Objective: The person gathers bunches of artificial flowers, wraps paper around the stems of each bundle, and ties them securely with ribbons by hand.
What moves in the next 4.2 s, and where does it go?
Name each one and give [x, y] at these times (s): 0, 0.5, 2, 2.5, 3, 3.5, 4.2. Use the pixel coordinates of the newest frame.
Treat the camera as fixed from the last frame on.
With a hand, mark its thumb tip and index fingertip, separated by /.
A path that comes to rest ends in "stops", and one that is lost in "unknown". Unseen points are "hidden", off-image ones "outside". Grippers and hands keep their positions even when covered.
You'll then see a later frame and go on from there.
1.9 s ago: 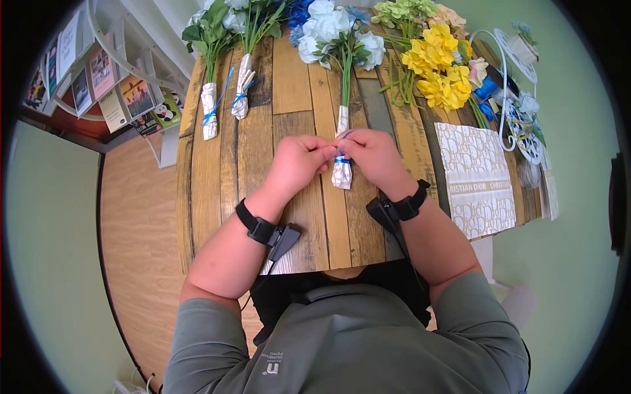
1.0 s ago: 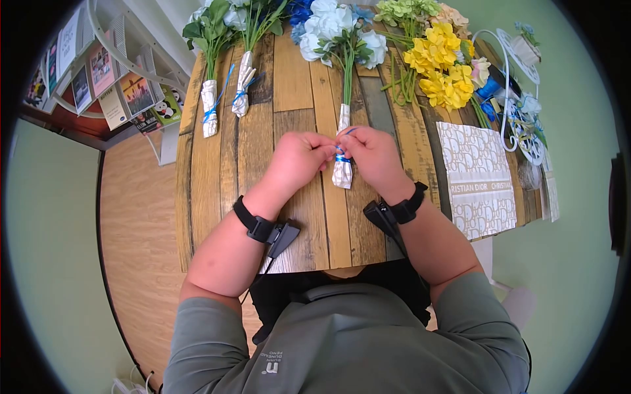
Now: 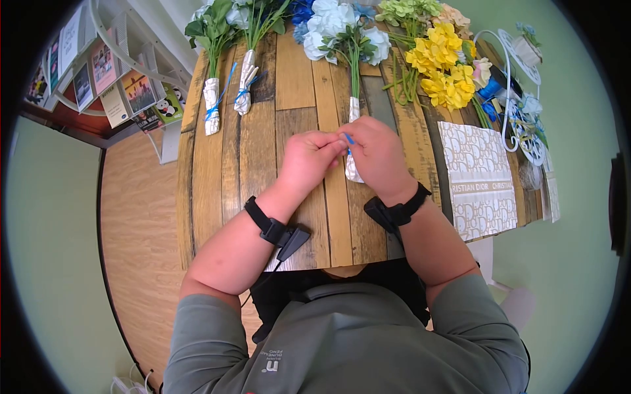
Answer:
pale blue flower bouquet with paper-wrapped stems: [354, 84] [350, 86] [352, 89] [353, 97] stops
thin blue ribbon: [350, 145] [349, 151] [347, 153] [352, 167] [354, 171] stops
left hand: [342, 144]/[344, 144] [340, 142]/[340, 145] [341, 149]/[340, 148] [344, 165]/[341, 162] [346, 165]/[344, 161] [348, 169]/[341, 167] [351, 175]/[345, 173]
right hand: [350, 139]/[344, 134] [347, 134]/[346, 134] [352, 143]/[349, 143] [355, 159]/[357, 162] [354, 165]/[358, 172] [356, 169]/[361, 167] [357, 176]/[364, 174]

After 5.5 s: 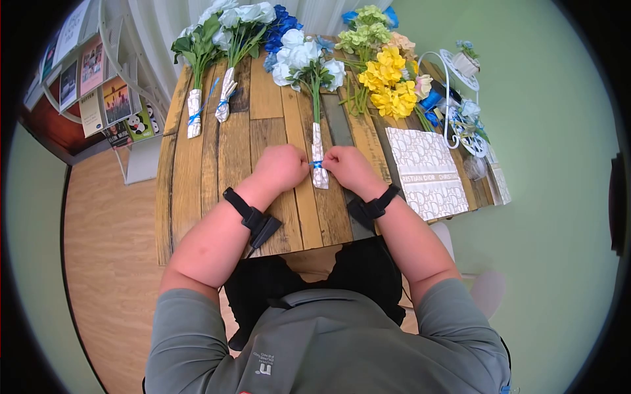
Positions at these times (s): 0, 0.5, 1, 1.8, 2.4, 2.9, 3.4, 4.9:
pale blue flower bouquet with paper-wrapped stems: [315, 105] [314, 106] [313, 105] [333, 62] [274, 10] [253, 34] stops
thin blue ribbon: [317, 164] [317, 165] [317, 165] [330, 146] [267, 65] [254, 89] [258, 86] hidden
left hand: [305, 165]/[299, 167] [300, 166]/[293, 167] [279, 130]/[285, 139] [288, 126]/[288, 138] [308, 154]/[304, 163] [309, 157]/[302, 167] [309, 156]/[304, 166] [341, 68]/[350, 52]
right hand: [323, 164]/[328, 164] [323, 163]/[328, 163] [322, 157]/[328, 154] [331, 134]/[333, 126] [278, 56]/[280, 47] [250, 80]/[258, 76] [282, 75]/[285, 76] [328, 111]/[326, 126]

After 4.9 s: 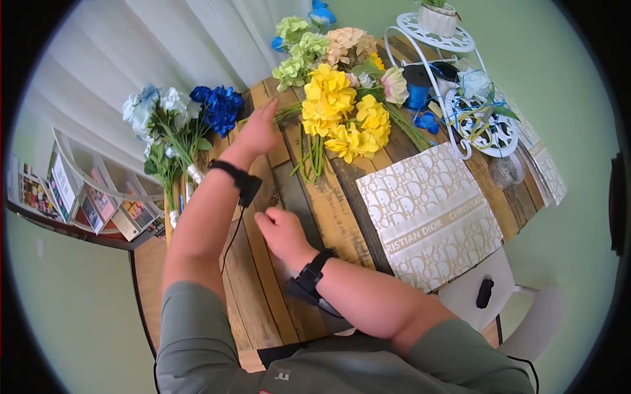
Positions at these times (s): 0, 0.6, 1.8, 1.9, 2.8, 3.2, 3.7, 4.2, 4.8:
yellow mixed flower bunch: [335, 111] [305, 57] [184, 201] [216, 187] [233, 198] [222, 179] [200, 171] [205, 183] [246, 139]
left hand: [276, 129]/[277, 102] [273, 87]/[274, 90] [205, 230]/[214, 217] [225, 218]/[233, 208] [201, 215]/[216, 194] [205, 230]/[219, 205] [219, 240]/[231, 209] [188, 239]/[194, 213] [232, 220]/[243, 222]
right hand: [259, 214]/[268, 226] [257, 216]/[265, 226] [242, 264]/[248, 271] [242, 273]/[249, 279] [236, 255]/[232, 245] [246, 247]/[238, 231] [253, 241]/[250, 230] [231, 265]/[225, 241] [253, 239]/[249, 222]

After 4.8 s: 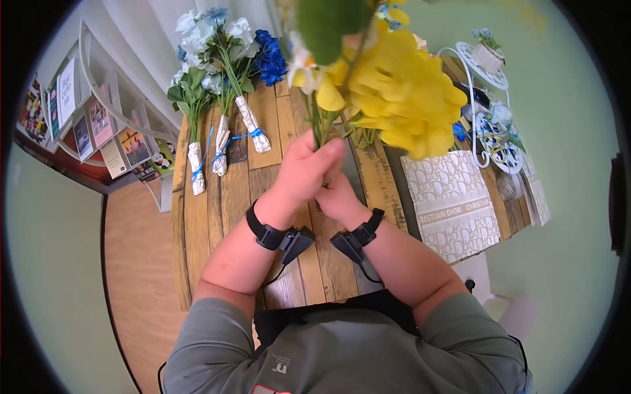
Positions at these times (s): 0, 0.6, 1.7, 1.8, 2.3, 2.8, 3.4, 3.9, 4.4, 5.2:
yellow mixed flower bunch: [345, 84] [309, 74] [488, 151] [524, 174] [577, 197] [580, 205] [574, 202] [586, 195] [557, 129] [313, 111]
patterned wrapping paper sheet with tan back: [452, 207] [452, 207] [452, 207] [452, 207] [452, 207] [446, 200] [452, 205] [474, 199] [381, 185] [361, 208]
left hand: [334, 144]/[341, 150] [316, 128]/[327, 151] [470, 233]/[469, 215] [458, 230]/[460, 213] [438, 261]/[448, 250] [442, 241]/[446, 235] [442, 254]/[452, 242] [469, 210]/[471, 200] [327, 150]/[331, 144] [302, 161]/[319, 162]
right hand: [306, 182]/[304, 165] [306, 182]/[305, 176] [442, 242]/[436, 232] [478, 240]/[468, 236] [529, 241]/[523, 238] [529, 244]/[523, 242] [525, 243]/[519, 241] [530, 248]/[525, 246] [495, 239]/[483, 243] [317, 167]/[313, 168]

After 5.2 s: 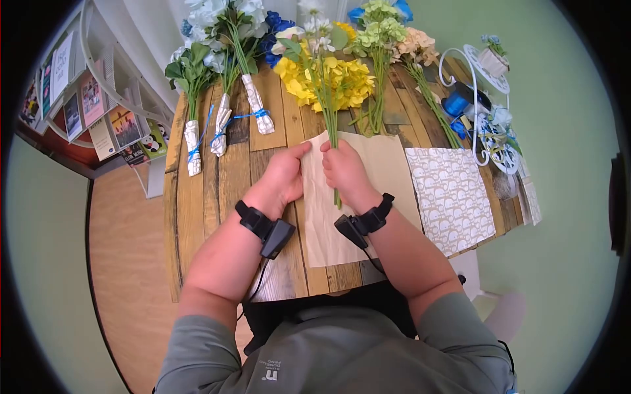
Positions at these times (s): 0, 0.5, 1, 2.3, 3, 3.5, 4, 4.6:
yellow mixed flower bunch: [326, 94] [321, 93] [312, 101] [304, 104] [325, 99] [304, 101] [312, 101] [304, 105]
patterned wrapping paper sheet with tan back: [363, 197] [395, 167] [395, 234] [369, 231] [380, 286] [365, 227] [360, 223] [356, 231]
left hand: [309, 145]/[326, 147] [320, 141]/[326, 149] [321, 152]/[322, 156] [298, 141]/[317, 145] [330, 170]/[339, 165] [299, 139]/[317, 138] [292, 133]/[317, 134] [304, 139]/[320, 149]
right hand: [327, 151]/[322, 152] [322, 157]/[317, 156] [313, 172]/[312, 165] [317, 168]/[311, 165] [335, 158]/[331, 152] [324, 169]/[319, 165] [319, 167]/[316, 165] [311, 173]/[307, 174]

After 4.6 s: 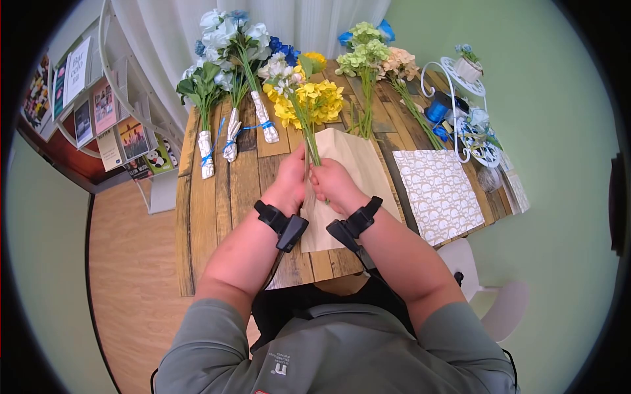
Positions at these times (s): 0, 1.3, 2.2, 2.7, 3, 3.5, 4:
yellow mixed flower bunch: [306, 114] [301, 113] [306, 88] [322, 50] [335, 50] [325, 55] [288, 52]
patterned wrapping paper sheet with tan back: [353, 187] [354, 189] [303, 188] [363, 151] [372, 148] [372, 139] [350, 142]
left hand: [306, 144]/[319, 152] [311, 146]/[321, 146] [312, 134]/[322, 133] [332, 96]/[342, 96] [334, 97]/[348, 95] [341, 95]/[355, 89] [313, 98]/[318, 93]
right hand: [313, 170]/[310, 171] [388, 179]/[382, 175] [354, 160]/[348, 164] [340, 141]/[330, 153] [348, 138]/[339, 154] [356, 142]/[346, 159] [389, 126]/[361, 124]

